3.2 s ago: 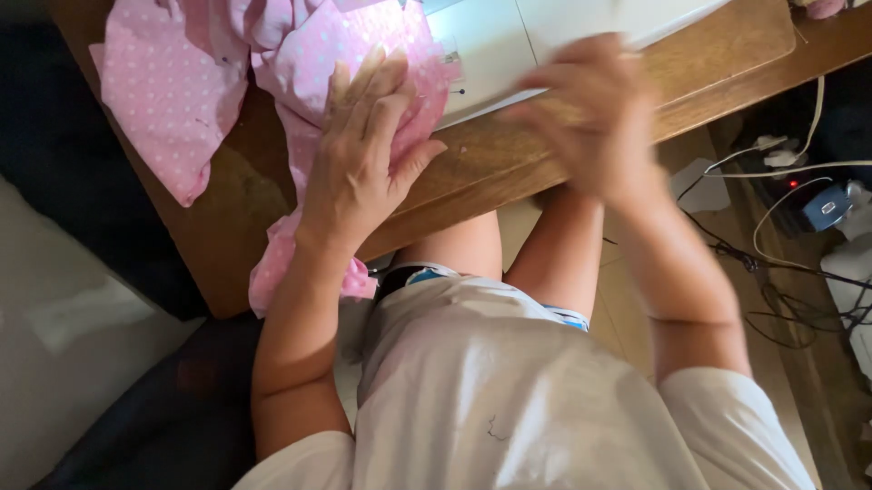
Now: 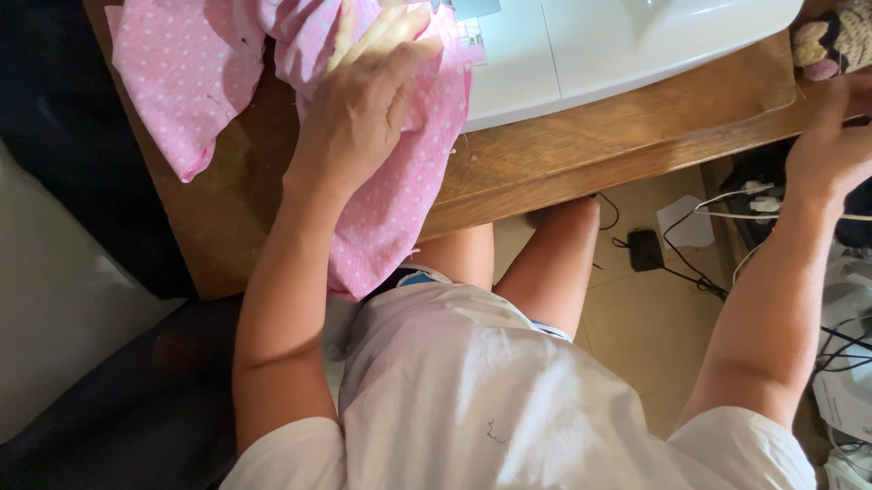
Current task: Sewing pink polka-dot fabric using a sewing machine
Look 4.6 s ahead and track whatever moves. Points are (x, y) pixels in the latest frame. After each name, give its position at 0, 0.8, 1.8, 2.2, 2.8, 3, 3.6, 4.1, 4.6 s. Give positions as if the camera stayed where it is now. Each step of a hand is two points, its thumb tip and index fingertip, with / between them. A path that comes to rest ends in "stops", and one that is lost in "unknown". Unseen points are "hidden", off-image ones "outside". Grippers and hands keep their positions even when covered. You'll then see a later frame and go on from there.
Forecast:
pink polka-dot fabric: (307, 82) (296, 63) (292, 63) (293, 66) (302, 77) (303, 79) (306, 84) stops
left hand: (401, 79)/(433, 51) (406, 35)/(421, 40) (396, 30)/(418, 32) (432, 70)/(412, 69) (480, 136)/(398, 89) (484, 132)/(419, 9) (488, 152)/(428, 11) (492, 165)/(424, 55) (498, 172)/(434, 30)
right hand: (839, 84)/(835, 87) (791, 92)/(800, 99) (729, 101)/(738, 108) (733, 71)/(768, 60) (670, 65)/outside (656, 70)/outside (632, 83)/(715, 5) (634, 85)/(718, 6) (653, 86)/(763, 7)

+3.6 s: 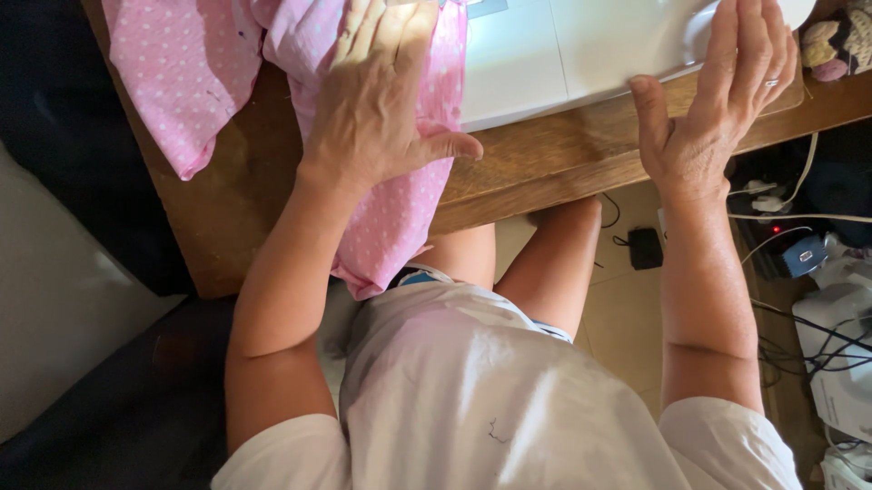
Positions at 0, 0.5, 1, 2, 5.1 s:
left hand: (492, 152)/(431, 7) (495, 165)/(427, 52) (501, 172)/(438, 27) (501, 125)/(420, 32) (469, 148)/(458, 109)
right hand: (639, 83)/(725, 2) (641, 84)/(728, 4) (661, 86)/(776, 6) (446, 212)/(446, 162) unknown

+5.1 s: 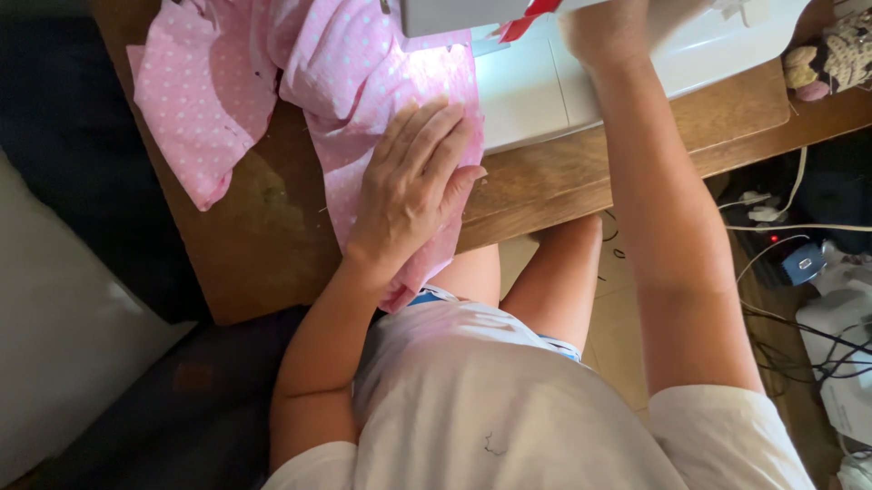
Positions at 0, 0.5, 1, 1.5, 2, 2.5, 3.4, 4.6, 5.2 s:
pink polka-dot fabric: (334, 109) (329, 117) (325, 119) (325, 123) (316, 105) (310, 97) (325, 108) (310, 96) (323, 109)
left hand: (478, 159)/(468, 123) (489, 163)/(461, 103) (474, 149)/(452, 91) (480, 144)/(441, 84) (472, 141)/(431, 58) (475, 115)/(405, 75) (492, 154)/(427, 62) (470, 117)/(416, 63) (480, 133)/(425, 73)

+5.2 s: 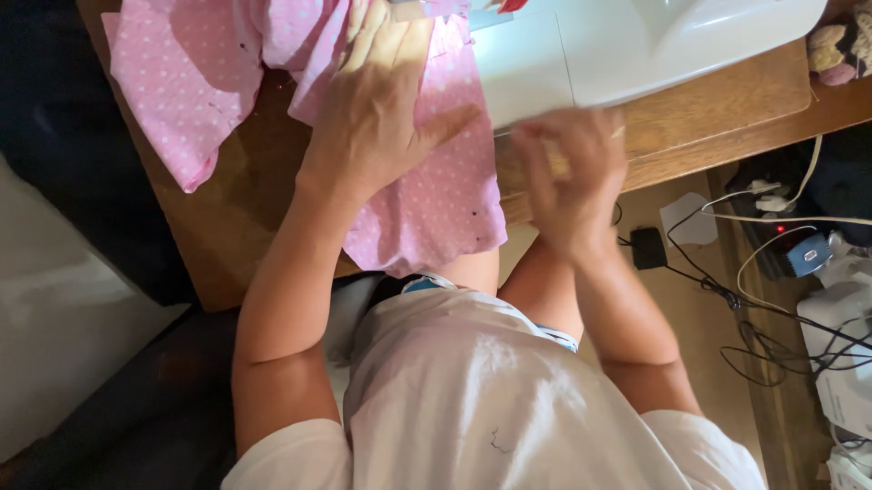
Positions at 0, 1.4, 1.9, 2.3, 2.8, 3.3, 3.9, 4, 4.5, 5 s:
pink polka-dot fabric: (311, 82) (283, 75) (282, 72) (297, 81) (314, 97) (310, 93) (302, 87) (302, 88) (289, 80) (305, 85)
left hand: (480, 110)/(421, 44) (472, 85)/(398, 36) (477, 109)/(396, 31) (478, 120)/(425, 49) (453, 119)/(433, 59) (468, 126)/(431, 36) (471, 118)/(418, 10) (475, 122)/(417, 6) (470, 115)/(410, 35) (472, 120)/(441, 36)

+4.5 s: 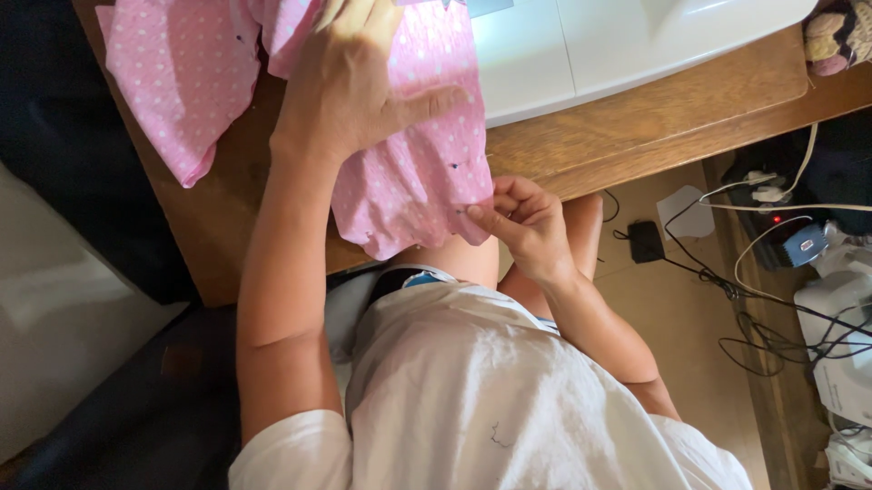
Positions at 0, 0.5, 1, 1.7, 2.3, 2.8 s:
left hand: (468, 94)/(407, 14) (470, 98)/(438, 14) (473, 106)/outside (470, 73)/(401, 38) (466, 100)/(435, 20) (466, 99)/(428, 13)
right hand: (473, 213)/(477, 192) (467, 214)/(469, 197) (468, 205)/(469, 182) (481, 190)/(485, 167) (474, 179)/(478, 156) (479, 168)/(484, 154)

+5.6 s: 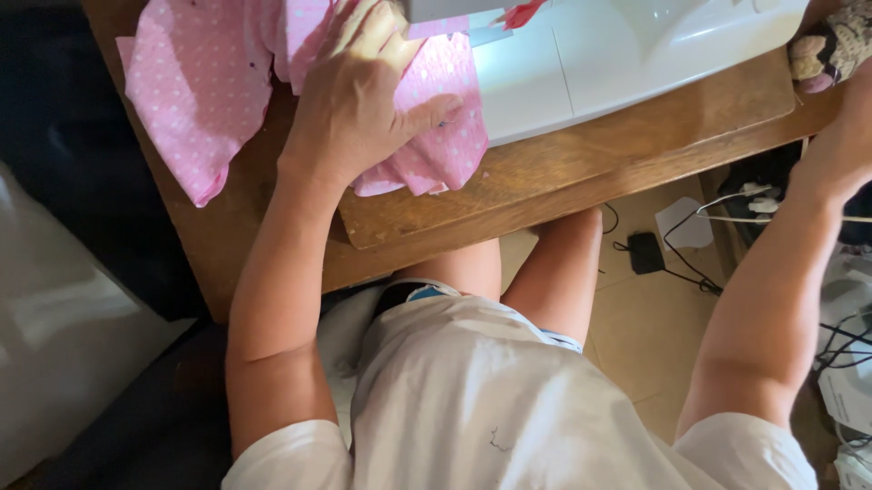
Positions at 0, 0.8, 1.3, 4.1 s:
left hand: (460, 103)/(415, 59) (454, 82)/(405, 49) (443, 118)/(430, 57) (436, 71)/(391, 63)
right hand: (856, 66)/(847, 86) (504, 181)/(502, 176) (444, 110)/(450, 109) (799, 96)/(783, 98)

